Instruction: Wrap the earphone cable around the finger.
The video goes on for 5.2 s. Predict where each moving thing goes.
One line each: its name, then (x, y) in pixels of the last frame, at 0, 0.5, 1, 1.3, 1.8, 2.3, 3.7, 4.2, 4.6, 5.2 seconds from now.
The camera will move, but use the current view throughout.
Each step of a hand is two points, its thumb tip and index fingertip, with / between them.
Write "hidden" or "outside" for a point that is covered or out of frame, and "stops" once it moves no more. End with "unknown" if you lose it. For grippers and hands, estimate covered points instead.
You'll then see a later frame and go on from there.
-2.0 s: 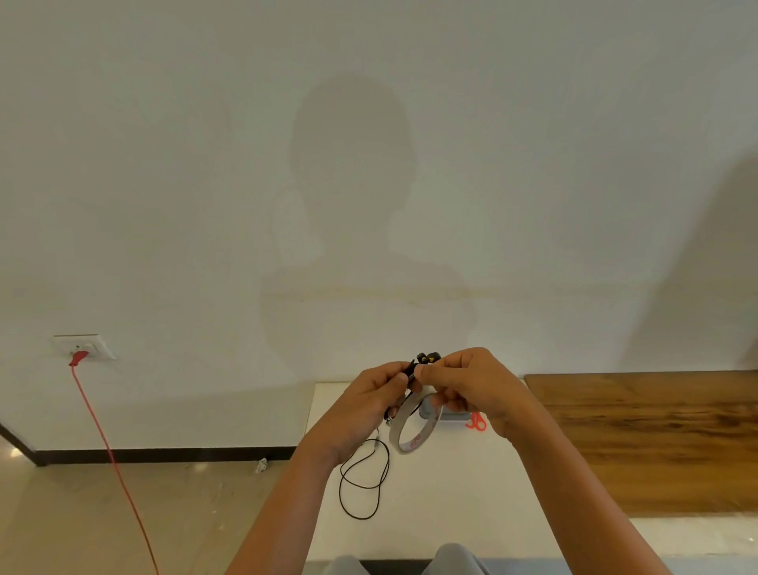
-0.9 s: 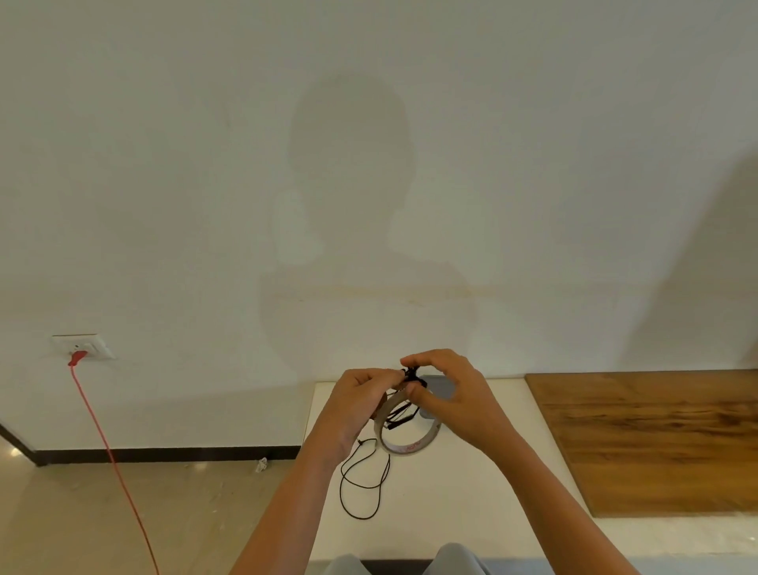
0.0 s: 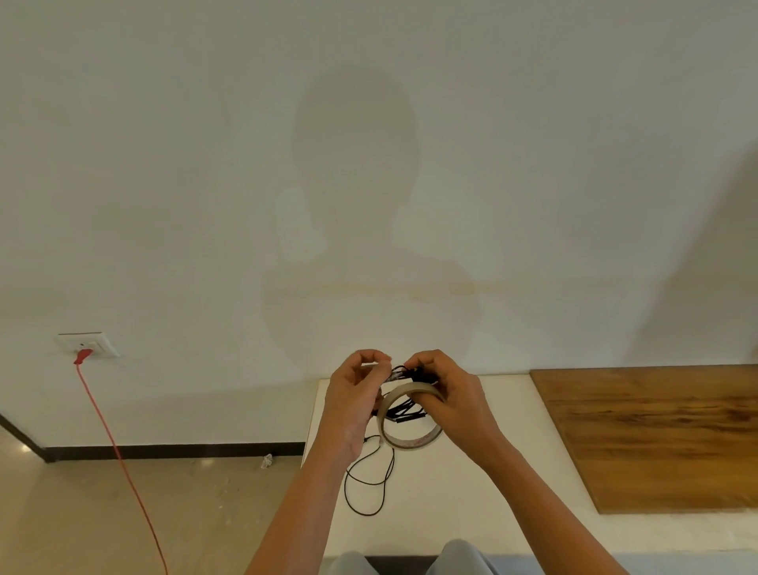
black earphones with gold-accented earbuds: (404, 397) (409, 395) (397, 414) (396, 435) (394, 455) (405, 459) (405, 456) (412, 443) (399, 430) (394, 435)
roll of clear tape: (411, 415) (418, 411) (425, 418) (423, 433) (438, 467) (443, 498) (430, 484) (406, 476) (403, 455) (409, 455)
orange-handled scissors: (481, 411) (481, 411) (481, 411) (481, 411) (481, 411) (481, 411) (468, 444) (458, 474) (445, 468) (406, 466)
left hand: (387, 365)/(391, 365) (405, 366)/(408, 380) (391, 387)/(395, 397) (386, 413)/(395, 427) (382, 448)/(394, 457) (401, 460)/(402, 461) (399, 455)/(401, 456) (409, 440)/(407, 444) (396, 420)/(394, 427) (387, 417)/(392, 427)
right hand: (416, 393)/(407, 368) (423, 388)/(409, 364) (420, 402)/(419, 369) (427, 425)/(426, 417) (454, 480)/(444, 476) (451, 513)/(455, 512) (473, 452)/(476, 462) (462, 491)/(466, 483) (441, 492)/(443, 477) (396, 498)/(394, 492)

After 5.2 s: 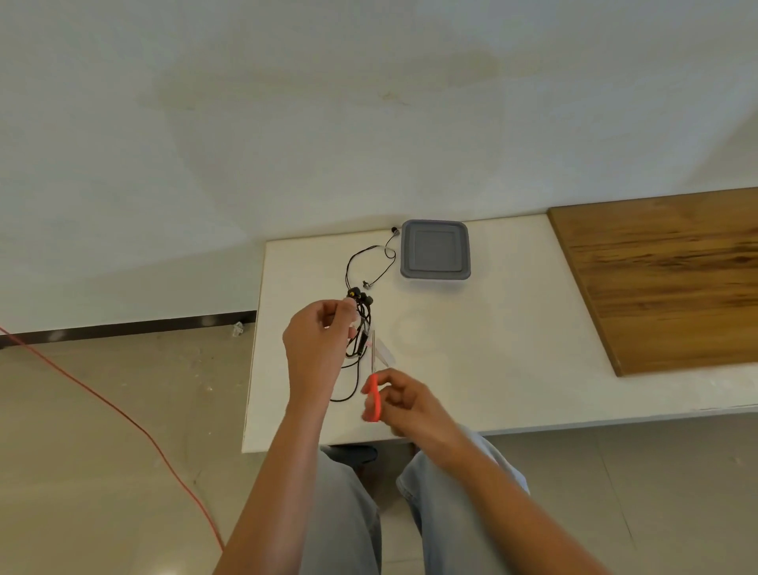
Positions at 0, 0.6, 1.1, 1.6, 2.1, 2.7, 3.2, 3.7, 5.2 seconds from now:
black earphones with gold-accented earbuds: (359, 322) (360, 331) (362, 331) (357, 336) (367, 334) (369, 330) (349, 315) (340, 294) (377, 322)
roll of clear tape: (381, 351) (385, 349) (397, 323) (393, 328) (392, 321) (399, 320) (389, 325) hidden hidden
orange-handled scissors: (373, 382) (372, 360) (378, 358) (373, 371) (380, 356) (411, 349) (406, 403) stops
left hand: (347, 299)/(355, 311) (342, 319)/(357, 330) (348, 323)/(364, 327) (345, 330)/(361, 337) (354, 327)/(368, 331) (351, 316)/(366, 322) (332, 301)/(340, 304) (331, 296)/(341, 293) (372, 319)/(373, 295)
right hand: (365, 405)/(363, 396) (373, 357)/(352, 367) (375, 371)/(361, 361) (374, 394)/(363, 374) (384, 373)/(371, 363) (414, 366)/(421, 355) (404, 338)/(393, 335) (351, 305)/(335, 291) (378, 325)/(364, 321)

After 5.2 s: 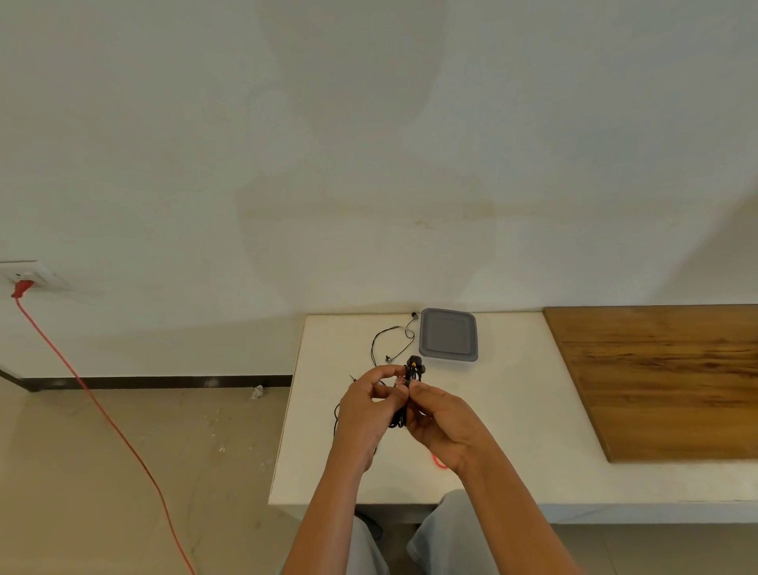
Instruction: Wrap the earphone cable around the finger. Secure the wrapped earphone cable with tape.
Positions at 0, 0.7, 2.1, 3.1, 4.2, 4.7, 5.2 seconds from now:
black earphones with gold-accented earbuds: (407, 387) (418, 384) (408, 387) (388, 401) (321, 400) (301, 388) (317, 410)
black earphones with grey inline remote: (375, 350) (375, 350) (375, 350) (375, 350) (375, 350) (375, 350) (350, 362)
roll of clear tape: hidden hidden hidden hidden (404, 388) (413, 389) (445, 383)
orange-handled scissors: (438, 460) (438, 460) (438, 460) (438, 460) (442, 418) (462, 442) (462, 442)
left hand: (404, 384)/(406, 365) (406, 379)/(408, 374) (407, 393)/(403, 391) (388, 398)/(384, 395) (303, 397)/(307, 404) (277, 394)/(289, 390) (294, 405)/(301, 407)
right hand: (407, 389)/(397, 386) (417, 378)/(401, 382) (401, 384)/(400, 389) (394, 400)/(387, 398) (450, 420)/(450, 418) (428, 413)/(430, 400) (365, 430)/(361, 403)

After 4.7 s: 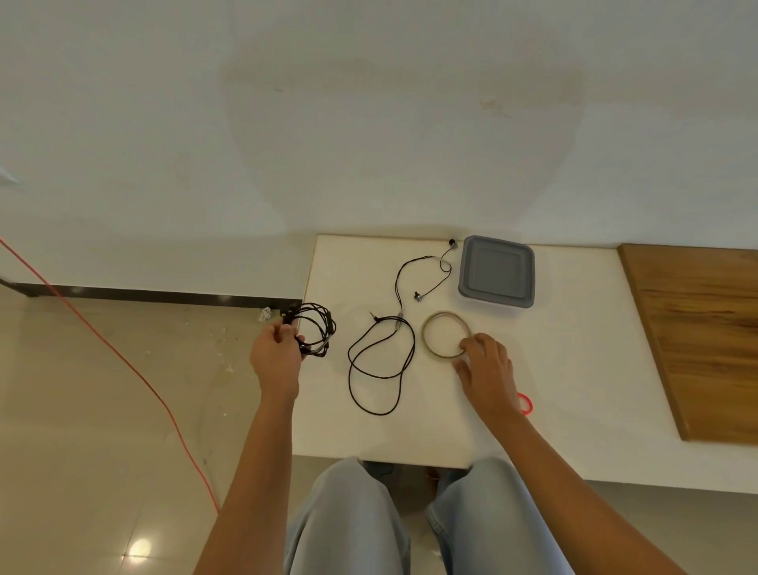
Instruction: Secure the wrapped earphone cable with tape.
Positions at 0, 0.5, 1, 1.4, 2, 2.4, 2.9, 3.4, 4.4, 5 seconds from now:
black earphones with gold-accented earbuds: (311, 328) (330, 352) (360, 369) (350, 390) stops
black earphones with grey inline remote: (394, 330) (392, 330) (436, 343) (509, 376) hidden hidden hidden hidden hidden hidden
roll of clear tape: (447, 334) (486, 332) stops
left hand: (282, 331)/(296, 328) (303, 344)/(312, 345) (337, 354)/(335, 355) (398, 316)/(393, 306) (442, 109)/(490, 175) (560, 28)/(603, 299) unknown
right hand: (463, 365)/(467, 349) (387, 381)/(383, 348) (460, 372)/(459, 357) (472, 341)/(463, 341) (675, 172)/(612, 190) unknown

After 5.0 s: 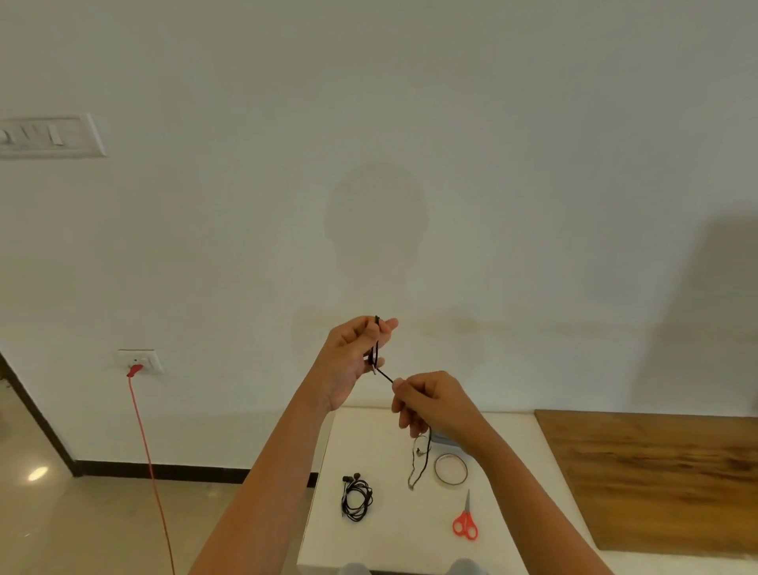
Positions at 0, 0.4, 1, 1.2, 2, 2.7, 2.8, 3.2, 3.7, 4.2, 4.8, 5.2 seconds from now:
black earphones with grey inline remote: (385, 376) (403, 361) (388, 373) (398, 365) (395, 362) (378, 339) (375, 345) (398, 387) (393, 365) (384, 361) (387, 369) (395, 399)
left hand: (379, 327)/(391, 333) (393, 359)/(408, 373) (389, 335)/(400, 352) (400, 350)/(411, 365) (396, 345)/(411, 359) (373, 317)/(392, 314) (376, 328)/(394, 327) (404, 367)/(420, 379) (385, 339)/(401, 346) (364, 345)/(381, 351) (359, 350)/(370, 376) (348, 345)/(404, 397)
right hand: (391, 380)/(392, 412) (426, 298)/(420, 316) (401, 368)/(400, 401) (419, 316)/(417, 341) (418, 343)/(413, 362) (391, 396)/(384, 424) (395, 398)/(390, 424) (405, 342)/(413, 345) (408, 361)/(395, 377) (395, 359)/(388, 365) (400, 354)/(397, 365) (399, 371)/(401, 386)

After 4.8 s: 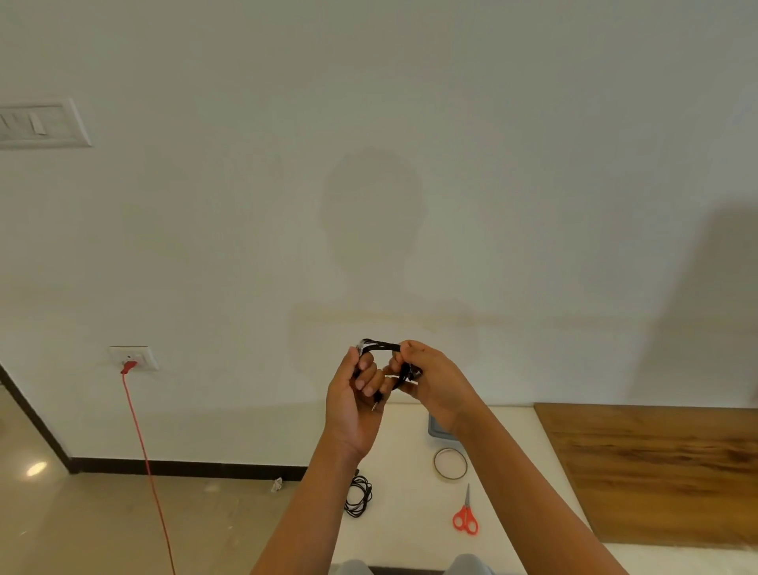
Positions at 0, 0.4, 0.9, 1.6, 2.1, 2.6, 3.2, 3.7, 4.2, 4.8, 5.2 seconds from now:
black earphones with grey inline remote: (386, 366) (395, 397) (396, 400) (393, 408) (392, 414) (382, 405) (391, 454) (388, 460) (394, 440) (402, 382) (408, 373)
roll of clear tape: (450, 464) (450, 464) (450, 464) (450, 464) (450, 464) (450, 464) (450, 464) (448, 461) (407, 429) (409, 365) (416, 352)
left hand: (357, 347)/(369, 374) (346, 342)/(404, 395) (390, 364)/(387, 388) (388, 376)/(396, 398) (389, 379)/(387, 401) (372, 374)/(378, 390) (384, 439)/(389, 446) (376, 441)/(388, 451) (397, 412)/(405, 427) (408, 356)/(413, 360) (422, 349)/(424, 350)
right hand: (400, 350)/(397, 362) (399, 369)/(401, 384) (396, 370)/(393, 382) (391, 382)/(387, 384) (394, 390)/(386, 384) (406, 413)/(398, 409) (452, 491)/(448, 487) (439, 476)/(444, 476) (417, 429)/(409, 425) (421, 377)/(414, 372) (428, 360)/(429, 373)

